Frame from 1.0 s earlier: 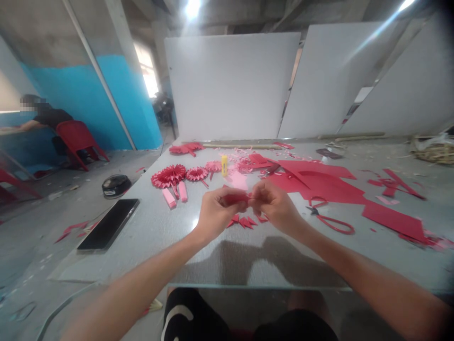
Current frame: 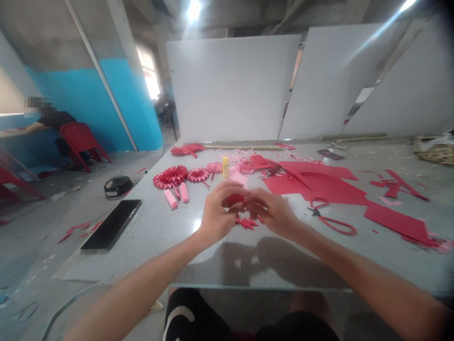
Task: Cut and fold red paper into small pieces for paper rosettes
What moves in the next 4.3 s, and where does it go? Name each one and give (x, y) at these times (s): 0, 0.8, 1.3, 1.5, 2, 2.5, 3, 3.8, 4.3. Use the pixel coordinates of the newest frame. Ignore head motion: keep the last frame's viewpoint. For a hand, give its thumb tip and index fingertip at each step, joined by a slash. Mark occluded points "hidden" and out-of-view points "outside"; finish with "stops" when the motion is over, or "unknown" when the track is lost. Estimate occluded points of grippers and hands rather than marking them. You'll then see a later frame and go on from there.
small folded red paper piece: (236, 199) (230, 191) (236, 194) (241, 192) (238, 188) (240, 190) (241, 195) stops
left hand: (244, 205)/(250, 195) (238, 198)/(230, 178) (247, 199)/(237, 183) (244, 193)/(235, 180) (247, 198)/(246, 200) (249, 201)/(247, 196) (249, 205)/(245, 191) (243, 208)/(244, 191) (240, 213)/(242, 187)
right hand: (247, 203)/(246, 206) (251, 201)/(251, 198) (254, 202)/(245, 201) (257, 198)/(249, 197) (251, 200)/(248, 200) (249, 198)/(254, 196) (250, 197)/(249, 193) (247, 201)/(241, 198) (254, 207)/(243, 194)

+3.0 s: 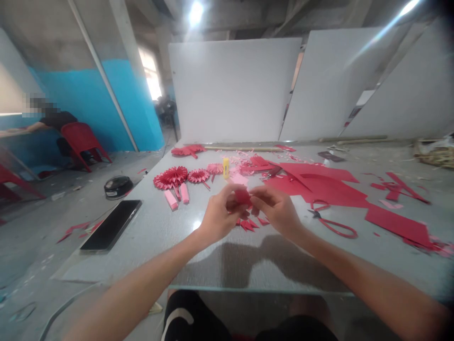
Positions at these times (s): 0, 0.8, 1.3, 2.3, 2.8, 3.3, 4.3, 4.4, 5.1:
small folded red paper piece: (241, 196) (241, 197) (241, 198) (239, 199) (238, 198) (242, 201) (243, 203) (244, 206) (246, 206)
left hand: (250, 207)/(245, 193) (244, 210)/(245, 192) (241, 214)/(242, 189) (248, 211)/(244, 190) (250, 204)/(243, 190) (245, 206)/(244, 215) (240, 209)/(241, 211) (232, 203)/(233, 206) (241, 203)/(247, 203)
right hand: (250, 198)/(250, 194) (248, 203)/(241, 199) (254, 209)/(244, 195) (252, 208)/(245, 193) (253, 205)/(247, 204) (253, 207)/(249, 208) (253, 208)/(249, 210) (256, 205)/(253, 208) (253, 198)/(246, 195)

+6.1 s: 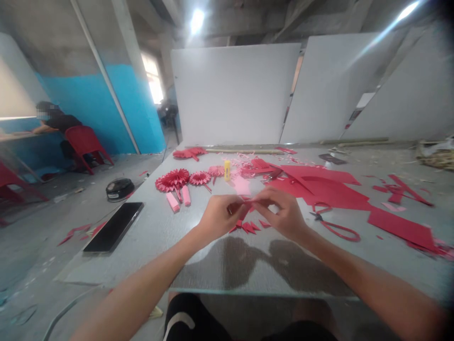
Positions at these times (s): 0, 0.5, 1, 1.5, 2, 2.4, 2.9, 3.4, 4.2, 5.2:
left hand: (246, 206)/(247, 213) (247, 209)/(250, 215) (252, 204)/(250, 214) (253, 206)/(247, 207) (249, 205)/(247, 209) (254, 206)/(262, 204) (250, 205)/(248, 205) (239, 204)/(241, 205) (241, 212)/(244, 214) (240, 205)/(245, 195)
right hand: (254, 204)/(253, 203) (251, 208)/(247, 204) (252, 203)/(250, 207) (249, 207)/(248, 207) (250, 207)/(248, 209) (255, 209)/(251, 213) (252, 205)/(249, 206) (254, 207)/(251, 210) (254, 212)/(249, 214) (254, 204)/(244, 193)

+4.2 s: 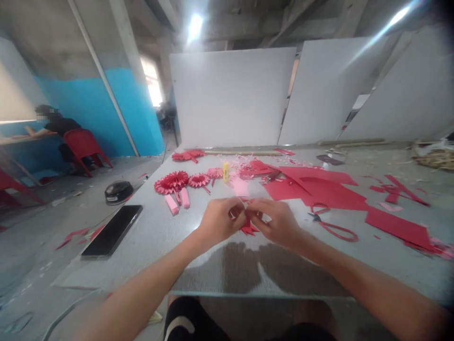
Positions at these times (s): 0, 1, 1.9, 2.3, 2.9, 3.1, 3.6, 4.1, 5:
small folded red paper piece: (243, 211) (244, 208) (234, 207) (237, 213) (238, 207) (236, 206) (224, 200) (225, 197) (225, 201)
left hand: (240, 213)/(243, 215) (239, 206)/(244, 196) (245, 206)/(245, 210) (243, 215)/(245, 217) (245, 209)/(247, 211) (245, 211)/(250, 210) (236, 197)/(236, 197) (229, 192)/(233, 188) (231, 198)/(235, 193)
right hand: (252, 213)/(248, 215) (253, 206)/(243, 195) (248, 210)/(248, 212) (249, 211)/(248, 216) (248, 208)/(249, 209) (249, 206)/(250, 207) (255, 193)/(259, 191) (254, 199)/(256, 203) (262, 199)/(261, 203)

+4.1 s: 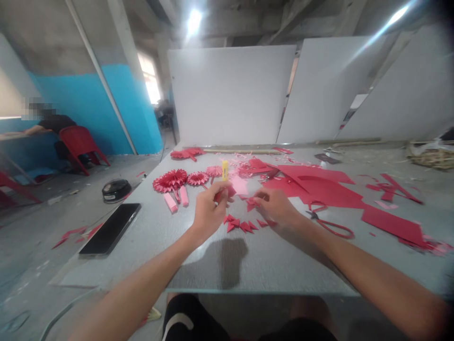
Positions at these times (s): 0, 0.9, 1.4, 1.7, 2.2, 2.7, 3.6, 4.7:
small folded red paper piece: (223, 195) (224, 199) (225, 199) (226, 200) (238, 205) (239, 197) (239, 200) (238, 202)
left hand: (228, 191)/(232, 186) (230, 196)/(234, 191) (230, 197)/(235, 193) (234, 197)/(235, 187) (240, 191)/(240, 192) (245, 205)/(243, 202) (248, 202)/(238, 195) (247, 207)/(246, 202)
right hand: (253, 198)/(254, 202) (261, 198)/(259, 201) (266, 197)/(262, 198) (260, 194)/(255, 192) (249, 208)/(243, 209) (251, 205)/(245, 202) stops

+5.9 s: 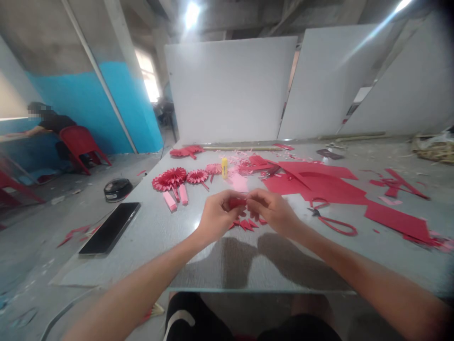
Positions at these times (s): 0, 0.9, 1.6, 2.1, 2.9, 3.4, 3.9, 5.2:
left hand: (244, 208)/(245, 200) (247, 205)/(244, 194) (246, 207)/(246, 197) (246, 207)/(246, 197) (249, 207)/(247, 198) (251, 208)/(249, 198) (245, 203)/(241, 191) (250, 203)/(244, 203)
right hand: (245, 200)/(246, 205) (246, 201)/(249, 212) (245, 206)/(246, 210) (247, 206)/(246, 204) (247, 204)/(246, 208) (247, 203)/(250, 213) (246, 199)/(251, 213) (250, 204)/(247, 203)

